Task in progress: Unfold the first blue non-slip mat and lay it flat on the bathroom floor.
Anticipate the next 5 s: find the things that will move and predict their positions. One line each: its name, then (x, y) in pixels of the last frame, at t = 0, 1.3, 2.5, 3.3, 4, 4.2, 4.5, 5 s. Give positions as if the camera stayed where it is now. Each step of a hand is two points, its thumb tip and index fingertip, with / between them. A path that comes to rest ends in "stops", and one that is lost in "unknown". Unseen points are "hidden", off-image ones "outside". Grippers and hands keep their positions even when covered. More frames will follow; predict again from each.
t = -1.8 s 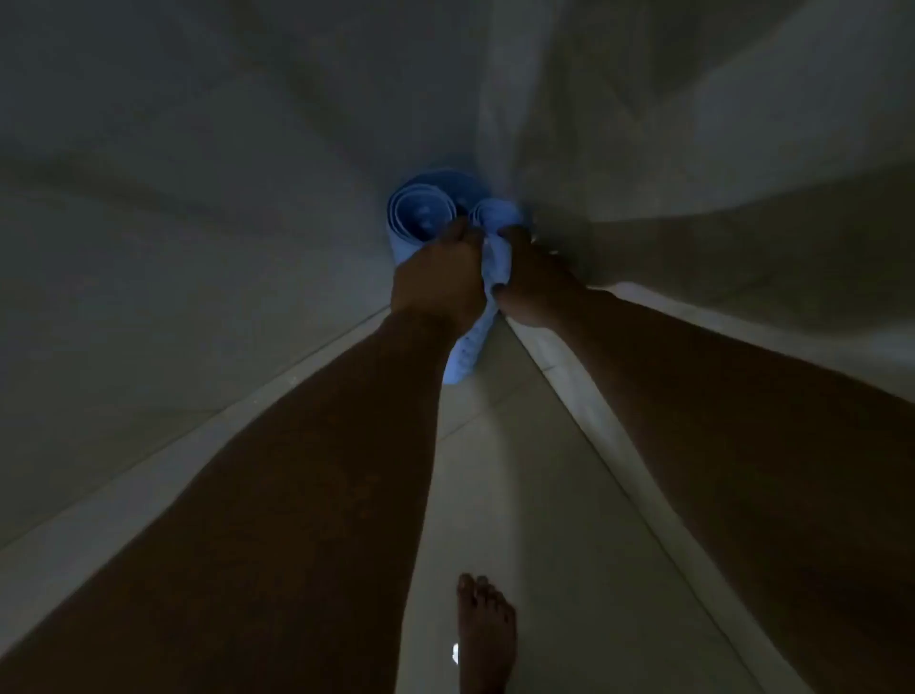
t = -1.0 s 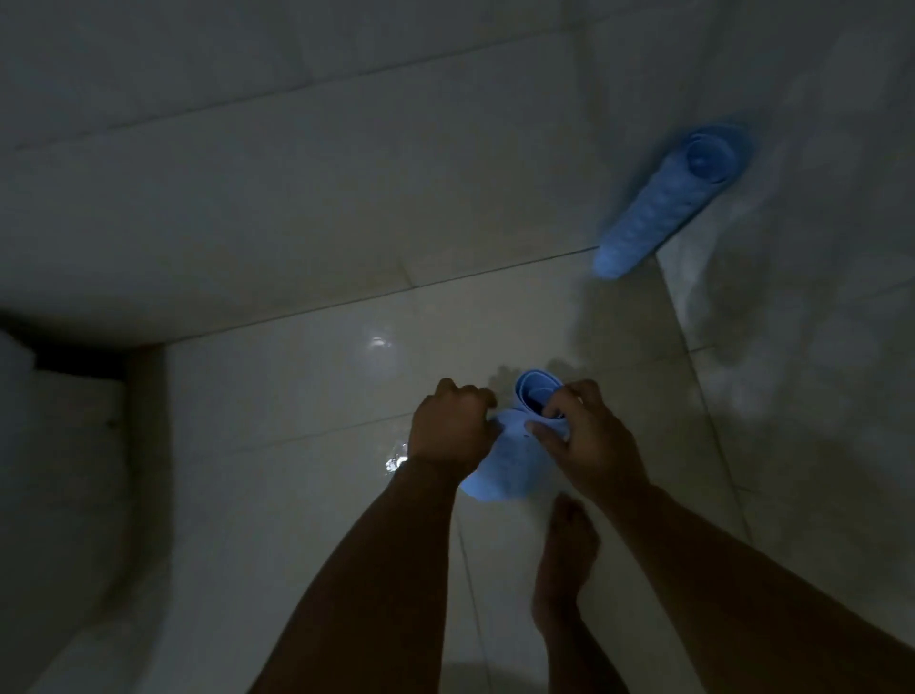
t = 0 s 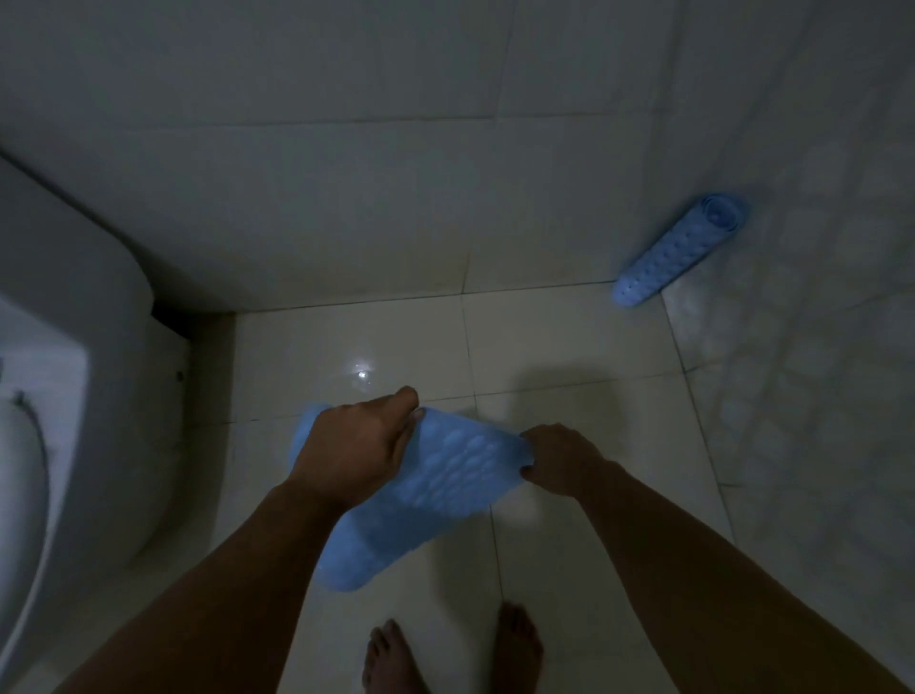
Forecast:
blue non-slip bath mat: (422, 486) (424, 459) (427, 465) (432, 444) stops
left hand: (415, 412)/(401, 422) (366, 405)/(346, 372) (404, 441)/(378, 409) (399, 421)/(379, 388) (374, 432)/(346, 402) (368, 430)/(343, 401) (378, 417)/(353, 394) (392, 417)/(364, 392)
right hand: (522, 468)/(520, 449) (484, 412)/(482, 395) (420, 430)/(464, 399) (426, 416)/(462, 381) (390, 408)/(415, 380) (401, 415)/(416, 384) (402, 405)/(421, 376) (399, 400)/(418, 372)

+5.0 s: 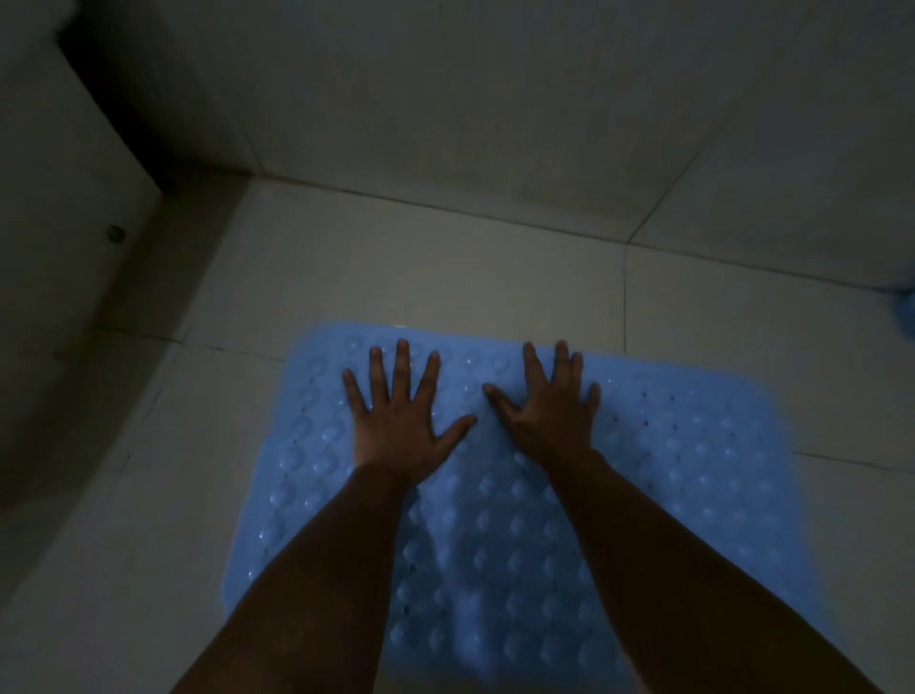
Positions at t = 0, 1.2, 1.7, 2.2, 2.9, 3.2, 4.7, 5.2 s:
left hand: (470, 412)/(429, 351) (398, 362)/(372, 302) (405, 373)/(375, 319) (381, 349)/(366, 311) (343, 352)/(336, 324) (342, 359)/(331, 328) (533, 392)/(504, 343) (518, 367)/(505, 340)
right hand: (490, 383)/(533, 344) (480, 349)/(499, 320) (423, 324)/(437, 297) (423, 315)/(434, 286) (368, 375)/(410, 332) (365, 378)/(409, 332) (559, 335)/(556, 309) (530, 390)/(541, 353)

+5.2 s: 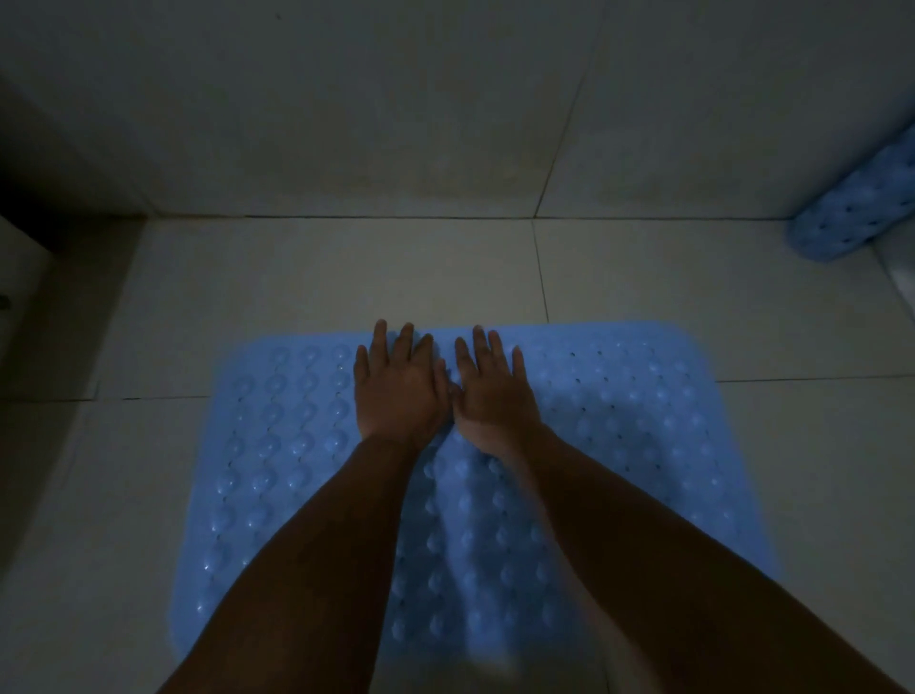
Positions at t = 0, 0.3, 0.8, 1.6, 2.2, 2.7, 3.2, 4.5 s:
left hand: (437, 358)/(424, 335) (427, 357)/(412, 331) (416, 354)/(396, 330) (607, 400)/(560, 348) (606, 381)/(562, 341) (564, 358)/(545, 328) (557, 377)/(536, 344) (702, 402)/(662, 351)
right hand: (454, 378)/(464, 341) (450, 388)/(465, 343) (443, 380)/(462, 335) (619, 335)/(614, 336) (632, 338)/(631, 326) (576, 392)/(588, 355) (565, 395)/(589, 352) (713, 334)/(707, 329)

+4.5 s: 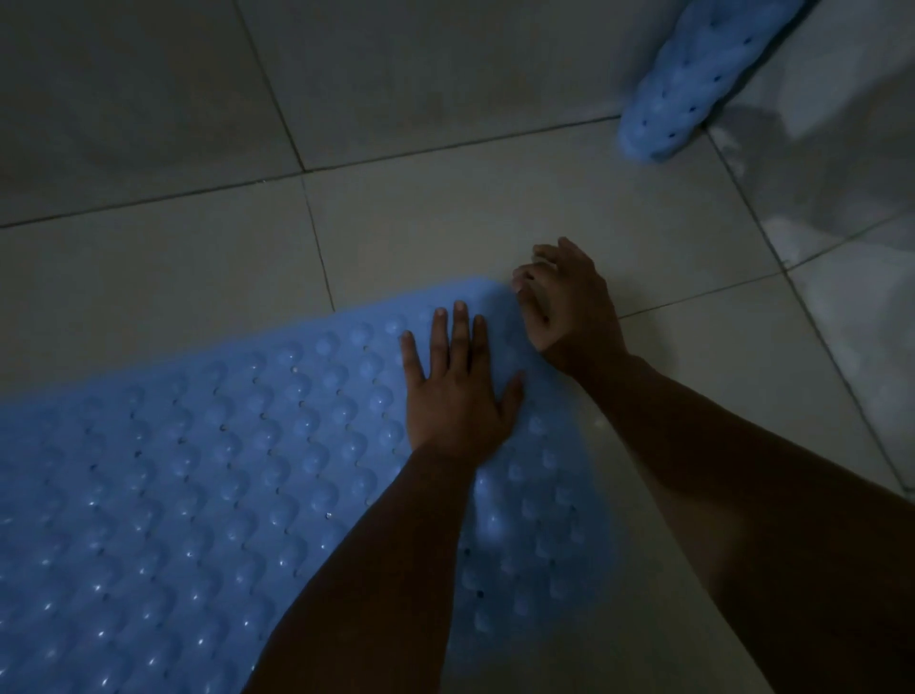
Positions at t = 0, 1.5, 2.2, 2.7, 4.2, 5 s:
left hand: (520, 372)/(475, 316) (459, 372)/(447, 325) (544, 437)/(491, 361) (370, 437)/(377, 387) (381, 490)/(342, 421) (291, 494)/(283, 422)
right hand: (524, 285)/(524, 277) (481, 321)/(500, 258) (496, 317)/(497, 281) (416, 385)/(433, 346) (353, 390)/(350, 369) (285, 390)/(296, 370)

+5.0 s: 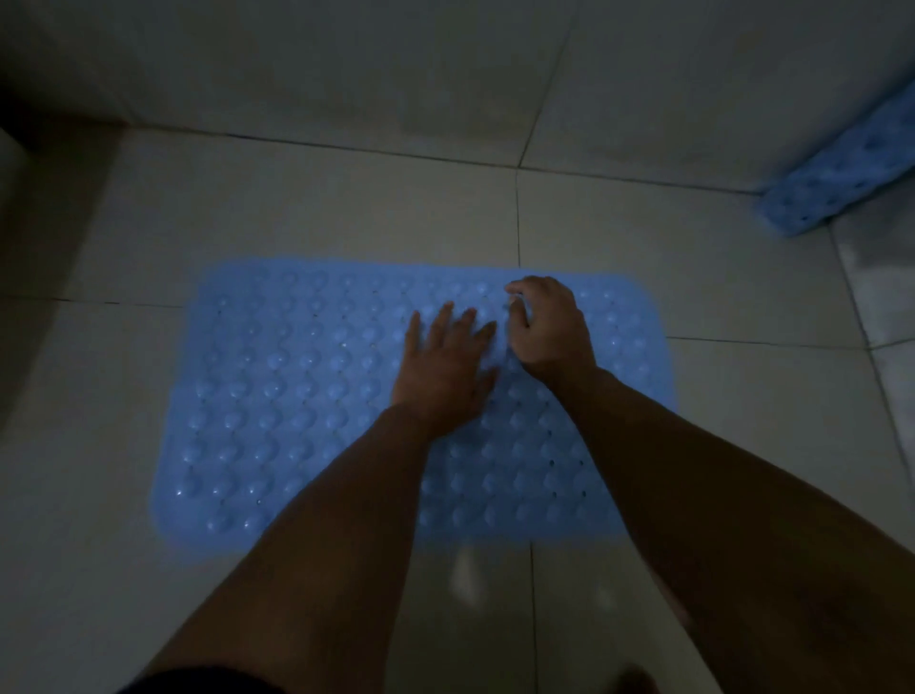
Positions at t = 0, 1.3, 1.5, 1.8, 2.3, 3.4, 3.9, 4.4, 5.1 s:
left hand: (497, 370)/(486, 328) (332, 367)/(325, 337) (355, 379)/(348, 346) (413, 392)/(398, 345) (430, 398)/(404, 345) (278, 370)/(276, 344) (250, 354)/(240, 329) (293, 381)/(288, 350) (357, 401)/(328, 346)
right hand: (516, 300)/(511, 294) (382, 395)/(420, 346) (401, 370)/(417, 350) (423, 341)/(431, 331) (436, 298)/(438, 302) (296, 417)/(341, 359) (284, 422)/(338, 356) (344, 364)/(355, 334) (356, 328)/(366, 308)

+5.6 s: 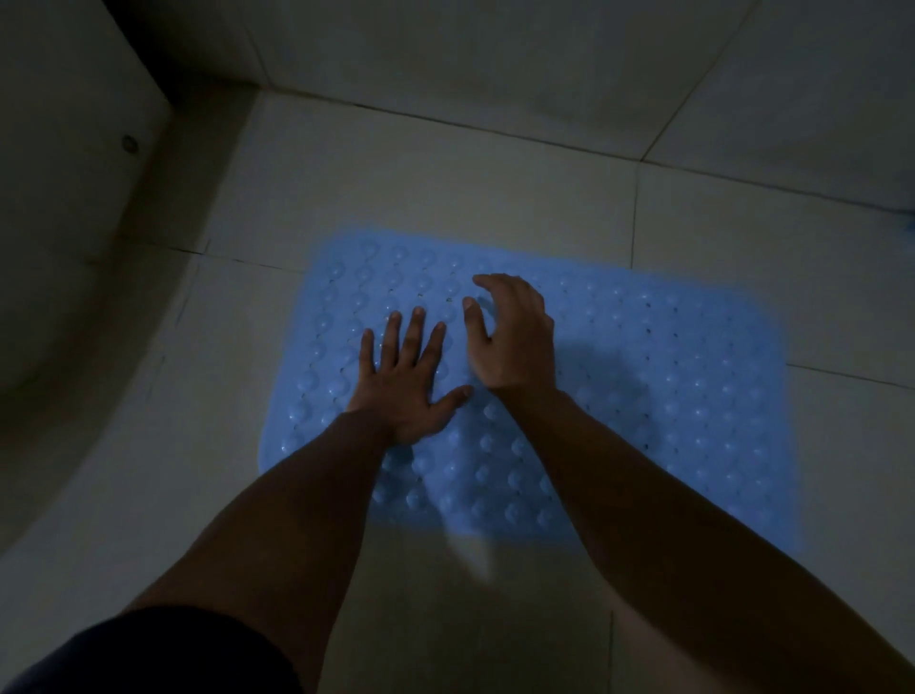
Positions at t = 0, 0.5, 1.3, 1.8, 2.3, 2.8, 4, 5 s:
left hand: (466, 383)/(439, 321) (311, 348)/(302, 321) (271, 343)/(261, 318) (358, 370)/(342, 320) (380, 383)/(347, 324) (396, 394)/(354, 325) (385, 433)/(353, 370) (309, 364)/(297, 335)
right hand: (471, 300)/(477, 282) (340, 374)/(356, 327) (302, 396)/(353, 332) (385, 321)/(385, 295) (418, 306)/(409, 288) (429, 299)/(422, 282) (419, 314)/(412, 300) (311, 457)/(359, 395)

